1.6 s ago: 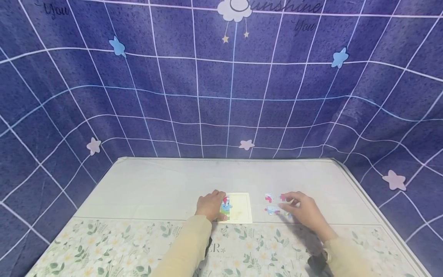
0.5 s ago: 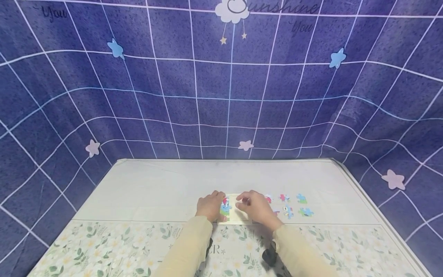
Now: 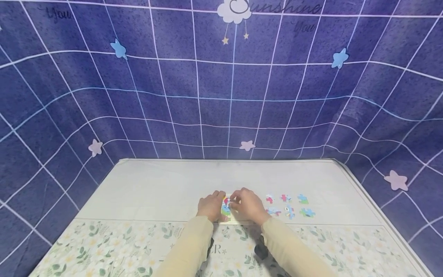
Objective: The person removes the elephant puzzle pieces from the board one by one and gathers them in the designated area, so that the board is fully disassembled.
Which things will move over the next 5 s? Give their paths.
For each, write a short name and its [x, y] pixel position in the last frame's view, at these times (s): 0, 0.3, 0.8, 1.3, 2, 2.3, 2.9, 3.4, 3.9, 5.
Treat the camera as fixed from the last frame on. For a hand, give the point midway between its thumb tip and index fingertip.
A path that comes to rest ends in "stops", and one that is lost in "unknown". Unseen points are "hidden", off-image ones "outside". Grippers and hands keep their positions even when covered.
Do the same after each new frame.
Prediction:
yellow and pink puzzle piece: [226, 201] [226, 201] [226, 200] [227, 199] [229, 198] [232, 199] [238, 202] [245, 204] [254, 205] [275, 222]
right hand: [227, 203] [226, 204] [226, 205] [225, 201] [227, 200] [230, 199] [235, 200] [242, 202] [253, 204] [272, 222]

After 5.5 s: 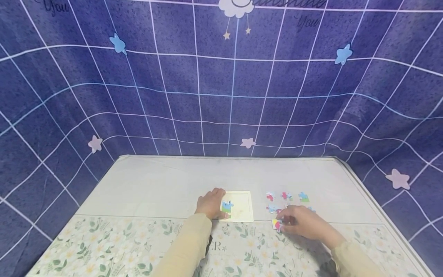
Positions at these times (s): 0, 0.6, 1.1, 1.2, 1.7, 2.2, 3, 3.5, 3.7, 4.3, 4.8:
right hand: [273, 226] [273, 223] [265, 207] [262, 206] [251, 204] [238, 203] [225, 204] stops

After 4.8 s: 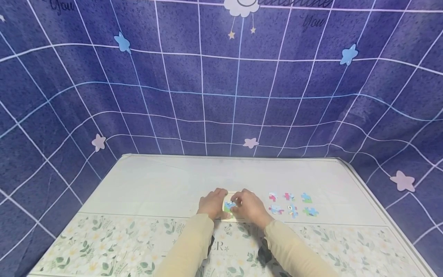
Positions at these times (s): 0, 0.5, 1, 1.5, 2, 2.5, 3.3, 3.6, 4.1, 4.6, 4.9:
blue puzzle piece: [230, 205] [230, 204] [229, 204] [230, 204] [231, 203] [233, 200] [235, 200] [239, 200] [245, 198] [254, 198] [265, 198]
right hand: [227, 206] [229, 206] [227, 206] [227, 206] [230, 203] [231, 201] [233, 201] [238, 200] [243, 199] [252, 199] [263, 200]

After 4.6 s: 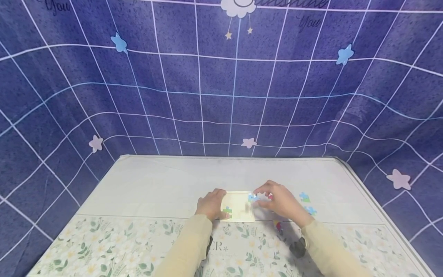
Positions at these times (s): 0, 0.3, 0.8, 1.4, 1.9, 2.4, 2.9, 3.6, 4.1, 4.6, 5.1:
blue puzzle piece: [253, 198] [264, 198] [279, 206] [291, 221] [294, 227] stops
right hand: [251, 199] [261, 200] [279, 206] [288, 222] [290, 229] [290, 221] [276, 213] [252, 209] [237, 209] [226, 210] [223, 212]

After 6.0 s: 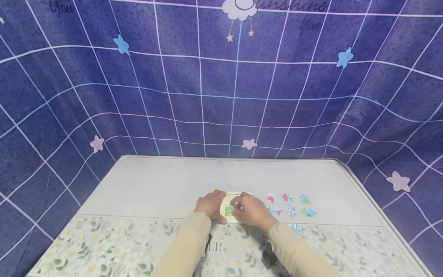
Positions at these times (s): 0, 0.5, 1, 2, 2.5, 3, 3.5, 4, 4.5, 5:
green puzzle piece: [229, 211] [230, 209] [229, 208] [256, 202] [279, 206] [298, 215] [311, 227] [315, 230] stops
right hand: [227, 209] [228, 211] [228, 209] [255, 204] [278, 207] [298, 216] [310, 229] [313, 231] [312, 231] [304, 219]

